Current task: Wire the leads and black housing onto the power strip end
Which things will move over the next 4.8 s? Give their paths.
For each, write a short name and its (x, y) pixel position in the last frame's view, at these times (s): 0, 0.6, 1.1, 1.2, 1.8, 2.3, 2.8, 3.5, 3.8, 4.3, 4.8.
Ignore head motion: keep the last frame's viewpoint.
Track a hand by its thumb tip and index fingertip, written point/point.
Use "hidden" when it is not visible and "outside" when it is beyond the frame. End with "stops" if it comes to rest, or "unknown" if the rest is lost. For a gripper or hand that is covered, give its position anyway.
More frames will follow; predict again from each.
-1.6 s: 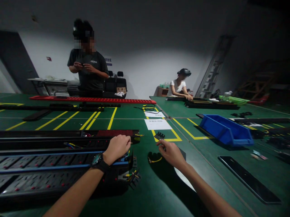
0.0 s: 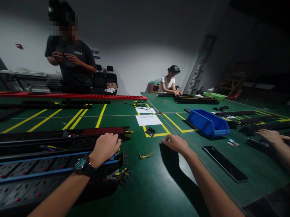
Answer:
black end housing: (168, 140) (159, 138) (154, 141) (155, 142) (157, 144) (157, 144) (157, 138) (156, 140) (152, 142) (150, 143) (150, 143)
right hand: (163, 141)/(167, 144) (155, 136)/(161, 139) (158, 138)/(155, 138) (157, 139)/(155, 138) (160, 137)/(156, 137) (159, 139)/(156, 140) (155, 138)/(157, 135) (156, 142)/(155, 133) (152, 144)/(149, 137) (152, 145)/(148, 141) (154, 147)/(147, 137)

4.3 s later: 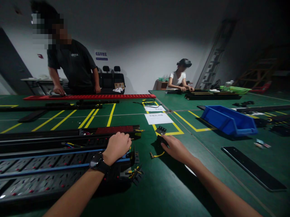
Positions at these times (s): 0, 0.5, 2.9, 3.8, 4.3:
black end housing: (162, 141) (161, 142) (132, 147) (132, 151) (132, 151)
right hand: (163, 144)/(158, 139) (165, 145)/(157, 135) (140, 147)/(127, 142) (157, 143)/(153, 140) (157, 143)/(153, 141)

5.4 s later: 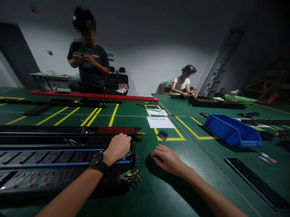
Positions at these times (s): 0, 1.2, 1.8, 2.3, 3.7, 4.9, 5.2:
short yellow lead wire: (151, 155) (142, 135) (142, 135) (142, 134) (147, 140) stops
black terminal block: (163, 135) (163, 135) (163, 135) (163, 135) (163, 133) (150, 132) (148, 131)
right hand: (155, 158)/(151, 159) (145, 136)/(144, 138) (146, 137)/(145, 138) (146, 135)/(145, 137) (162, 135)/(159, 129) (151, 134)/(147, 132) (150, 133)/(146, 131)

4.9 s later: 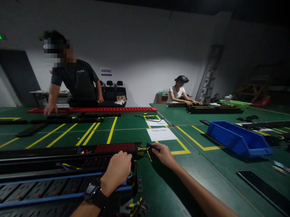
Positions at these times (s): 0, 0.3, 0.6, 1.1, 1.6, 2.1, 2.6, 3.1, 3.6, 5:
black terminal block: (152, 147) (150, 146) (150, 146) (150, 147) (148, 150) (148, 150) (149, 151) stops
right hand: (153, 149)/(149, 146) (152, 148)/(148, 146) (152, 147)/(148, 146) (152, 148)/(148, 147) (148, 150)/(147, 149) (149, 152)/(146, 149) (147, 153)/(146, 151) (147, 153)/(147, 148) (150, 178)/(149, 182) (146, 189)/(157, 203)

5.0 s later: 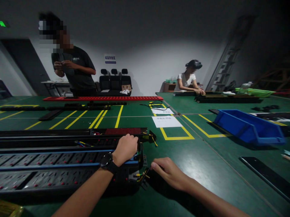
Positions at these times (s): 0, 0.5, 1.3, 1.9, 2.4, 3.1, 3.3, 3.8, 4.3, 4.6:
right hand: (150, 163)/(159, 174) (150, 163)/(156, 176) (150, 164)/(158, 175) (150, 163)/(159, 173) (150, 164)/(159, 174) (150, 164)/(159, 174) (150, 164)/(159, 175) (150, 164)/(157, 175) (150, 165)/(156, 176) (150, 169)/(148, 170)

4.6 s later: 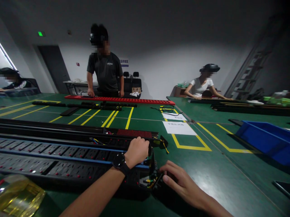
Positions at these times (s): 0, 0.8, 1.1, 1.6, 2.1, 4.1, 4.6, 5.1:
black terminal block: (164, 142) (164, 142) (164, 142) (164, 142) (164, 140) (168, 135) (169, 135) hidden
gray terminal block with metal contacts: (158, 181) (161, 184) (167, 172) (188, 148) (189, 148) (189, 148) (189, 148) hidden
right hand: (162, 175)/(158, 176) (164, 181)/(164, 184) (170, 163)/(171, 167) (196, 147)/(199, 153) (165, 154)/(162, 143) (171, 137)/(168, 141) unknown

